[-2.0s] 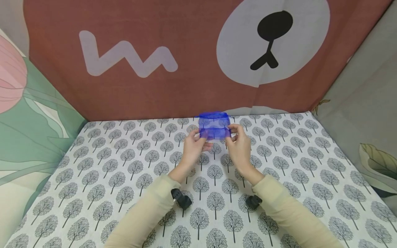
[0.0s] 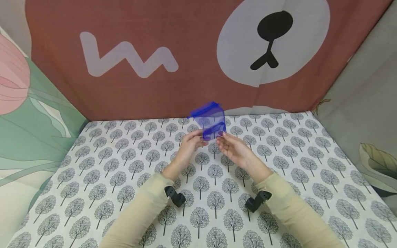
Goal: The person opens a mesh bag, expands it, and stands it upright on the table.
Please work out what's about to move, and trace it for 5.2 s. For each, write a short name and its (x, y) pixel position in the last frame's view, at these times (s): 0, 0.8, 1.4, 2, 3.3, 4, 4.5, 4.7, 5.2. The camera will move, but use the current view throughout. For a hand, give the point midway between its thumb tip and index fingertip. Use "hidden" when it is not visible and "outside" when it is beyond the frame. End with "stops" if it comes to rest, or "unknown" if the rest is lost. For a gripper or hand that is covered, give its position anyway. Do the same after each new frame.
blue mesh drawstring bag: (211, 121) (205, 129) (207, 130) (208, 131) (213, 135) (212, 135) (213, 135) (213, 135) (210, 136)

